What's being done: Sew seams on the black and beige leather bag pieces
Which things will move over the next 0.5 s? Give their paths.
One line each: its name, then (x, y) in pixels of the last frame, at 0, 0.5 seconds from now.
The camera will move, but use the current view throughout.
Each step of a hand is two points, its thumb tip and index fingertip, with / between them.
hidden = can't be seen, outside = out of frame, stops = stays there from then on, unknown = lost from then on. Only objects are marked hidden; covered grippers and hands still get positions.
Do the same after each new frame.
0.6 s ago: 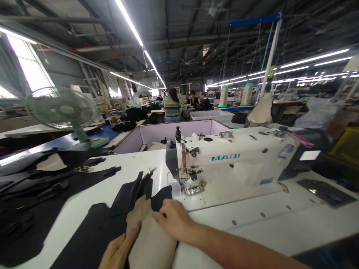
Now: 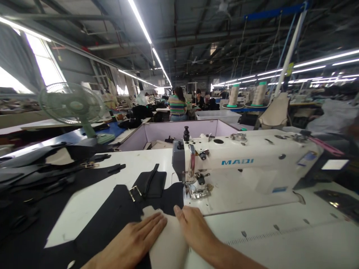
black and beige leather bag piece: (162, 241) (162, 208)
left hand: (144, 238)/(169, 220) (169, 189)/(181, 183)
right hand: (176, 207)/(178, 223) (183, 203)/(183, 210)

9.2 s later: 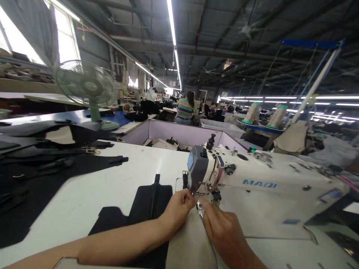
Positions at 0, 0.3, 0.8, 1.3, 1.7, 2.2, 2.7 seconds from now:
black and beige leather bag piece: (181, 247) (187, 209) (184, 246) (184, 240) (185, 238) stops
left hand: (201, 197)/(193, 206) (200, 253)/(205, 255) (189, 205)/(190, 211) (190, 199)/(191, 201) (192, 205)/(198, 202) (193, 205)/(199, 205) (190, 201)/(193, 200)
right hand: (209, 214)/(200, 200) (204, 215)/(200, 221) (216, 214)/(216, 224) (208, 199)/(209, 205) (203, 199)/(203, 210) (200, 203)/(201, 206) (204, 199)/(206, 202)

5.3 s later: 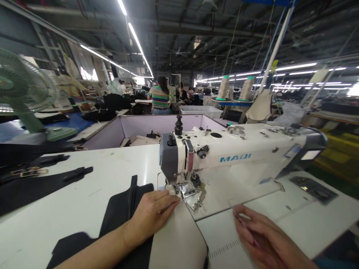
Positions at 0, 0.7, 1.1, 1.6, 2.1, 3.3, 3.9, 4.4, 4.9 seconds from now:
black and beige leather bag piece: (171, 241) (171, 236) (170, 235) (170, 236) (170, 234) (170, 227) stops
slim pink hand tool: (251, 235) hidden hidden (320, 144) stops
left hand: (175, 203)/(180, 201) (175, 201)/(179, 200) (171, 195)/(174, 194) (171, 192)/(174, 192) (171, 191)/(175, 191) (172, 191)/(176, 194) (169, 190)/(171, 196) stops
right hand: (246, 215)/(237, 213) (188, 206)/(191, 211) unknown

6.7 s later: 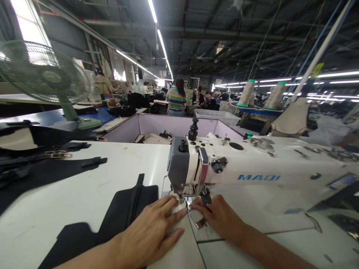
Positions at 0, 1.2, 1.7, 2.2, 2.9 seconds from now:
black and beige leather bag piece: (178, 253) (182, 253) (169, 256) hidden outside
left hand: (182, 231)/(191, 213) (184, 234)/(190, 216) (173, 232)/(186, 210) unknown
right hand: (196, 206)/(199, 218) (207, 187)/(211, 204) outside outside outside

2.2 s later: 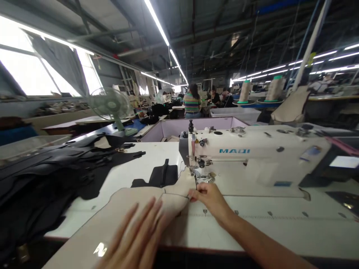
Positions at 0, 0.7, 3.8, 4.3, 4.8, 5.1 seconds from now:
black and beige leather bag piece: (126, 213) (132, 184) hidden (138, 184) (139, 179) (141, 174)
metal swing-away seam guide: (209, 178) (209, 178) (201, 181) (203, 178) stops
left hand: (174, 255)/(172, 214) (167, 201)/(181, 194) unknown
right hand: (189, 190)/(193, 198) (185, 201)/(183, 198) (205, 190)/(197, 180) (197, 190)/(189, 183) (203, 189)/(189, 177) (200, 191)/(190, 180)

